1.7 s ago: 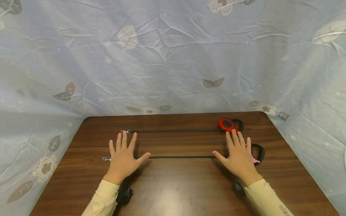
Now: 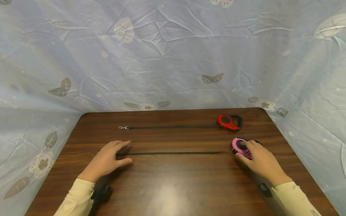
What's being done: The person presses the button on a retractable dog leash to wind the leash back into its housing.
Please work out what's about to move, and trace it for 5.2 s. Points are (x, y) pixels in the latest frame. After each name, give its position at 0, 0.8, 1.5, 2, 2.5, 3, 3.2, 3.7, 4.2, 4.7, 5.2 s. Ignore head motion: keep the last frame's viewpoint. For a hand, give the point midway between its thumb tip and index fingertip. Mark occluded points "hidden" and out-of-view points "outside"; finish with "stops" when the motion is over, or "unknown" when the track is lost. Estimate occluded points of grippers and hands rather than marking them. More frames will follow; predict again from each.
left hand: (131, 150) (123, 152) (114, 153) (105, 156) (105, 157) (105, 158) (105, 159) (103, 160) stops
right hand: (238, 148) (245, 152) (249, 154) (251, 155) (251, 157) (251, 157) (251, 157) (251, 156) (251, 156) (249, 156) (247, 157)

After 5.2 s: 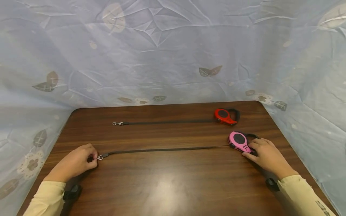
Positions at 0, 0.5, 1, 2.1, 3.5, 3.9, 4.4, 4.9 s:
pink retractable dog leash: (241, 142) (242, 142) (245, 141) (250, 141) (247, 143) (250, 142) (247, 141) (244, 142)
left hand: (96, 160) (96, 153) (98, 152) (100, 146) stops
right hand: (244, 151) (246, 153) (249, 151) (252, 149) (252, 155) (252, 151) (248, 155) (246, 157)

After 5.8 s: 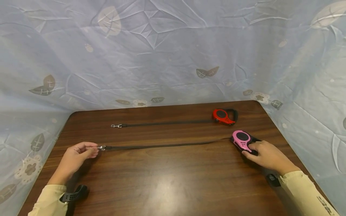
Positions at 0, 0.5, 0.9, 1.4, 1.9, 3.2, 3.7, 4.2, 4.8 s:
pink retractable dog leash: (243, 140) (246, 139) (246, 139) (247, 134) (248, 133) (249, 131) (249, 132) (242, 133) (240, 132)
left hand: (97, 147) (98, 147) (96, 147) (94, 145) (93, 145) (91, 142) (91, 142) (99, 142) (101, 142)
right hand: (245, 154) (248, 151) (250, 152) (250, 148) (252, 146) (253, 144) (253, 145) (249, 145) (245, 144)

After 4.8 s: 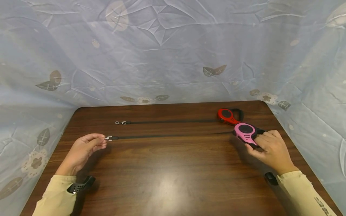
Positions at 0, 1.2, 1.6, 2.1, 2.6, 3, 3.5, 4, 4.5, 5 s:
pink retractable dog leash: (247, 133) (245, 130) (242, 128) (241, 128) (241, 127) (239, 127) (238, 125) stops
left hand: (105, 139) (108, 138) (109, 139) (111, 139) (114, 139) (115, 139) (115, 139) (117, 139) stops
right hand: (252, 146) (250, 144) (247, 141) (247, 142) (245, 141) (243, 140) (242, 140) (240, 140) stops

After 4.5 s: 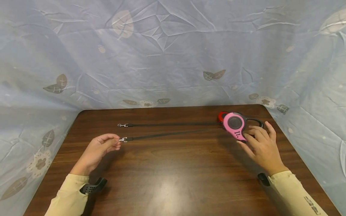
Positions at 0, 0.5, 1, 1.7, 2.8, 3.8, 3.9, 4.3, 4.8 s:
pink retractable dog leash: (236, 125) (236, 126) (236, 126) (234, 127) (227, 127) (225, 128) (225, 128) (222, 128) (220, 129)
left hand: (120, 140) (121, 139) (125, 140) (129, 143) (137, 143) (141, 143) (142, 142) (145, 143) (149, 142)
right hand: (240, 140) (239, 140) (240, 141) (237, 141) (231, 141) stops

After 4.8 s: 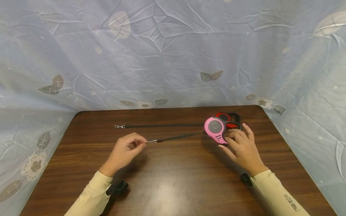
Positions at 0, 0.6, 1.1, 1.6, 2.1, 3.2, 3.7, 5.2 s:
pink retractable dog leash: (217, 130) (215, 130) (213, 131) (211, 132) (209, 132) (196, 138) (194, 141) (193, 156)
left hand: (146, 143) (148, 143) (149, 143) (150, 144) (151, 144) (163, 147) (165, 148) (166, 159)
right hand: (221, 142) (220, 142) (219, 142) (216, 144) (214, 144) (201, 150) (199, 153) (197, 170)

